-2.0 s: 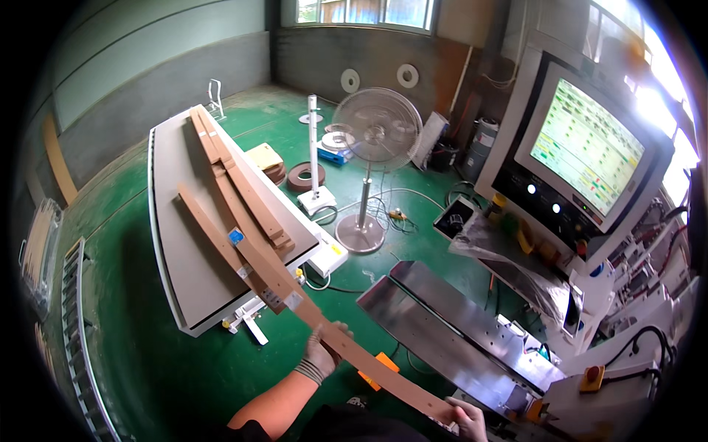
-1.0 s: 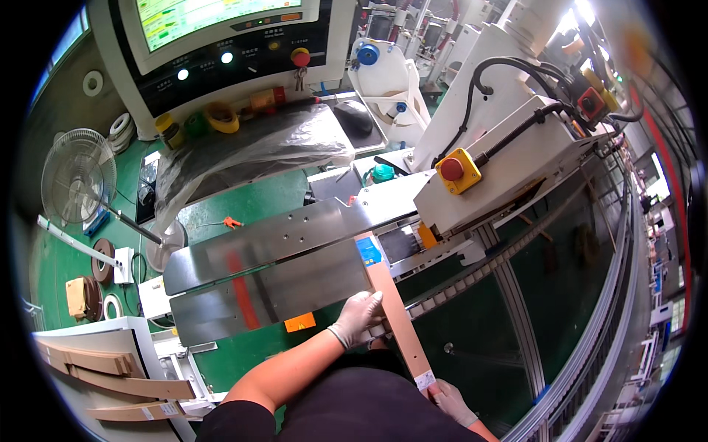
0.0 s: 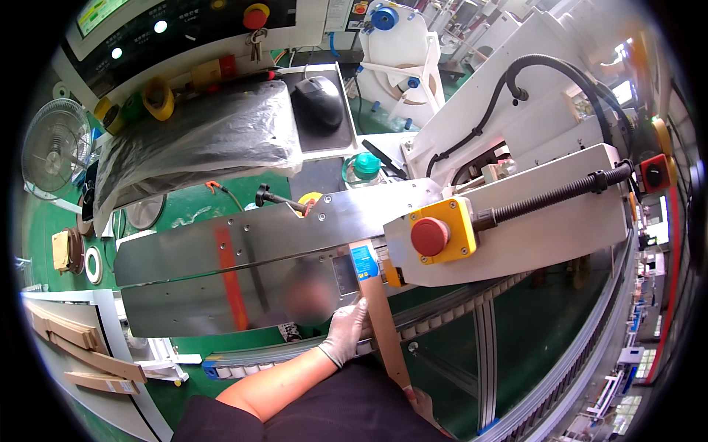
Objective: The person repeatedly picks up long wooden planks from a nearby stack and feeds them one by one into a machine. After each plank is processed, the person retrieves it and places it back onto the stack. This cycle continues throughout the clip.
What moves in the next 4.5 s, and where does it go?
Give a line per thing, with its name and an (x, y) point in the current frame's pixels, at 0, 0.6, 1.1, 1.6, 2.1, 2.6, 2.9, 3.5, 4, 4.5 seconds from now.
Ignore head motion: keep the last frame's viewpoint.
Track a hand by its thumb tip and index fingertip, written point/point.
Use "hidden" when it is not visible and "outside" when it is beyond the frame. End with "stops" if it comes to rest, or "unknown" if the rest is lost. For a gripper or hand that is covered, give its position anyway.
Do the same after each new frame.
wooden plank with blue label: (383, 326) (452, 317) (498, 298) (532, 285) stops
wooden plank with two white labels: (100, 382) (100, 382) (100, 382) (100, 382) (100, 382) (97, 390) (116, 409) (142, 412) (255, 339) (354, 339)
left hand: (365, 299)/(376, 309) (423, 278)/(431, 279) (481, 263)/(478, 269) (337, 326)/(330, 315) (155, 382)/(161, 378) (140, 376)/(143, 371) (207, 383)/(217, 368) (166, 390)/(180, 377) (242, 335)/(258, 319) (342, 312)/(337, 317)
right hand: (407, 389)/(404, 393) (451, 365)/(444, 370) (494, 333)/(489, 333) (386, 320)/(390, 313) (346, 324)/(357, 318) (269, 342)/(276, 336) (214, 380)/(205, 357) (317, 354)/(310, 351) (390, 382)/(385, 392) (373, 403)/(377, 410)

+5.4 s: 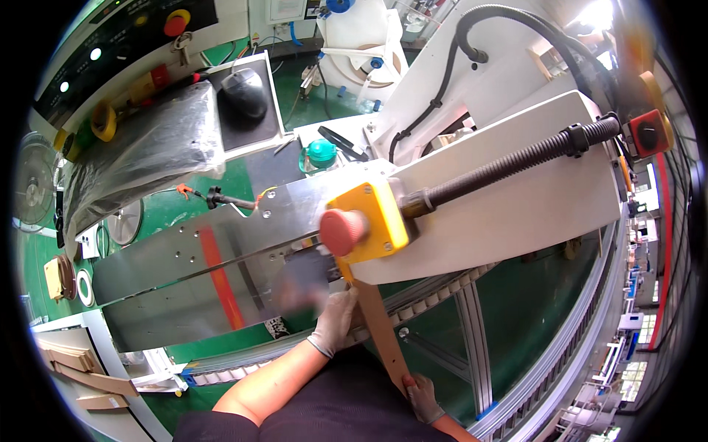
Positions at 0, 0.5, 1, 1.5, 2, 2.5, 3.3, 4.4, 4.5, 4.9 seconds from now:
wooden plank with two white labels: (377, 322) (434, 306) (501, 342) (501, 342) (501, 342) (501, 342) (501, 342) hidden hidden hidden
wooden plank with white label: (102, 402) (102, 402) (102, 402) (102, 402) (102, 402) (97, 410) (214, 402) (301, 359) (306, 351) (322, 330)
left hand: (360, 295)/(366, 296) (425, 256)/(432, 266) (420, 275)/(416, 273) (224, 349)/(216, 339) (149, 391)/(152, 384) (128, 387)/(130, 385) (129, 379)/(130, 364) (294, 337)/(296, 330) (298, 327)/(296, 328) (304, 306)/(318, 316)
right hand: (406, 377)/(405, 382) (444, 345)/(439, 347) (460, 297)/(469, 288) (343, 321)/(354, 322) (305, 323)/(318, 318) (247, 348)/(253, 340) (247, 369)/(241, 353) (348, 403)/(352, 403) (348, 395)/(352, 397) (361, 382)/(363, 386)

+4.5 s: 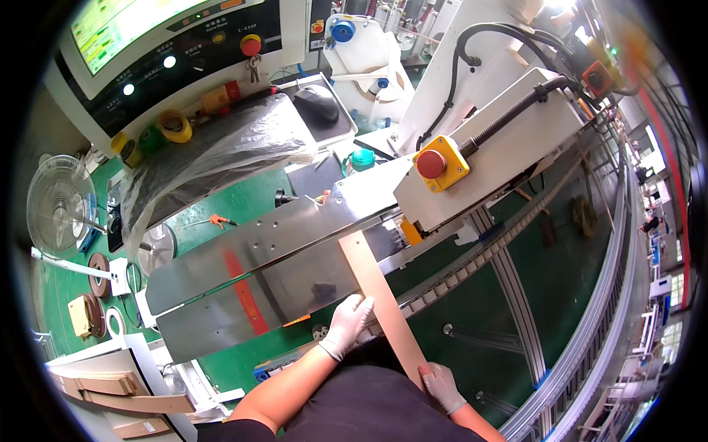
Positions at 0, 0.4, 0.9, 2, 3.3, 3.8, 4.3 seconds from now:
wooden plank with white label: (387, 312) (397, 291) (450, 274) (540, 244) hidden hidden hidden
left hand: (371, 301)/(367, 306) (374, 281)/(385, 290) (441, 273)/(429, 258) (392, 313)/(377, 303) (215, 418)/(215, 417) (180, 417)/(164, 416) (203, 424)/(197, 430)
right hand: (420, 366)/(422, 372) (430, 351)/(431, 359) (468, 323)/(466, 330) (410, 299)/(411, 288) (330, 347)/(337, 331) (330, 337)/(342, 327) (326, 334)/(333, 326)

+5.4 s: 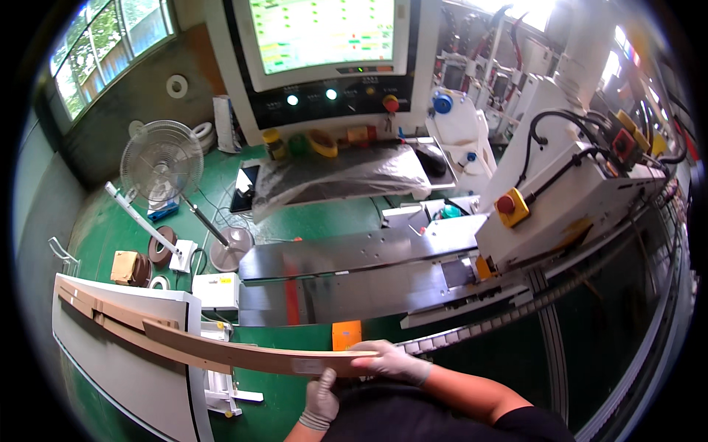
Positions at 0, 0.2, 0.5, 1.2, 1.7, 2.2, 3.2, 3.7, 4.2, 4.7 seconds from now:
shorter wooden plank with white label: (260, 358) (341, 352) (432, 339) (466, 313) (514, 304) (551, 284) hidden hidden hidden hidden
left hand: (322, 368)/(327, 358) (287, 341)/(300, 336) (411, 321)/(413, 322) (448, 307)/(451, 321) (495, 293)/(498, 295) (523, 283)/(518, 285) (347, 348)/(341, 341) (302, 363)/(305, 360) (184, 412)/(174, 414) (150, 401)/(144, 406)
right hand: (356, 364)/(350, 356) (458, 369)/(450, 368) (471, 411)/(468, 415) (475, 377)/(474, 385) (515, 359)/(512, 366) (549, 323)/(551, 317) (409, 339)/(412, 334) (305, 356)/(309, 352) (195, 362)/(197, 359) (128, 343)/(126, 331)

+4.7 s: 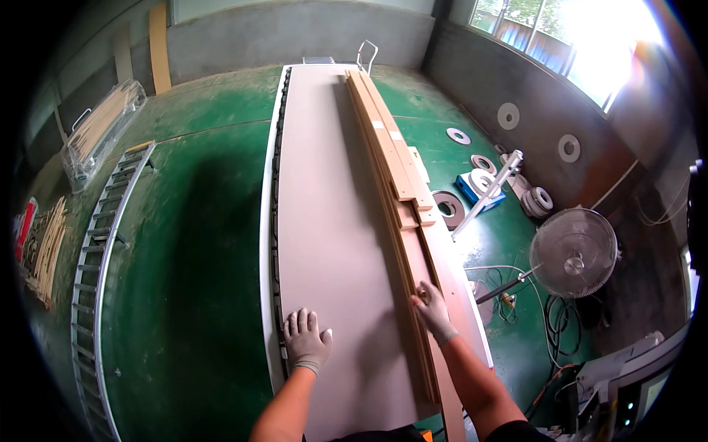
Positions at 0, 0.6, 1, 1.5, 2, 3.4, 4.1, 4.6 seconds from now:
stacked pair of drilled wooden planks: (381, 135) (381, 135) (381, 135) (381, 136) (373, 160) (349, 251) stops
long drilled wooden plank with white label: (396, 138) (396, 138) (396, 138) (396, 138) (396, 138) (401, 145) (420, 245) (399, 329)
left hand: (328, 332)/(311, 314) (328, 337)/(312, 319) (330, 338)/(314, 320) (330, 337)/(315, 319) (331, 335)/(315, 317) (360, 333)/(342, 308) (361, 322)/(345, 299) (356, 339)/(342, 318)
right hand: (413, 297)/(423, 283) (397, 231)/(411, 220) (391, 245)/(400, 226) (395, 223)/(408, 216) (378, 267)/(393, 256) (419, 218)/(431, 198) (441, 380)/(455, 356) outside/(428, 436)

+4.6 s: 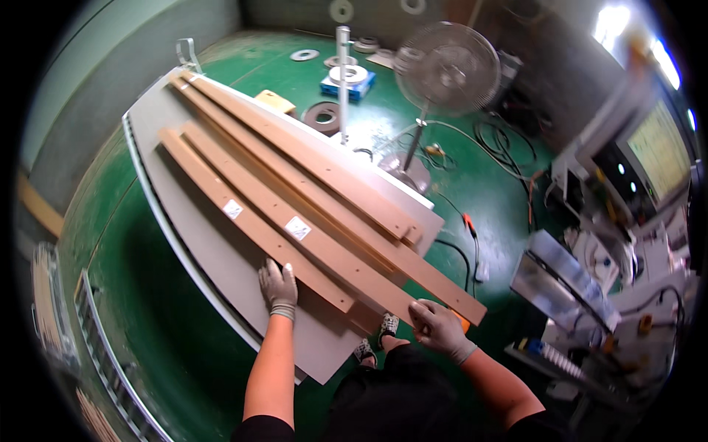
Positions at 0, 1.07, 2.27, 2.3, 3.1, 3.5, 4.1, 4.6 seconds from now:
long drilled wooden plank with white label: (294, 225) (551, 420) (576, 377) (576, 376) (595, 365) (604, 380) (610, 393) (622, 393)
left hand: (288, 264)/(269, 257) (449, 343)/(461, 338) (568, 350)/(565, 343) (568, 350)/(564, 344) (581, 358)/(575, 366) (596, 362)/(592, 366) (597, 373)/(592, 379) (565, 366)/(561, 358)
right hand: (420, 329)/(413, 304) outside (533, 426)/(524, 427) (534, 425)/(525, 427) (554, 423)/(543, 431) (562, 426)/(555, 434) (581, 422)/(580, 421) (572, 376)/(573, 372)

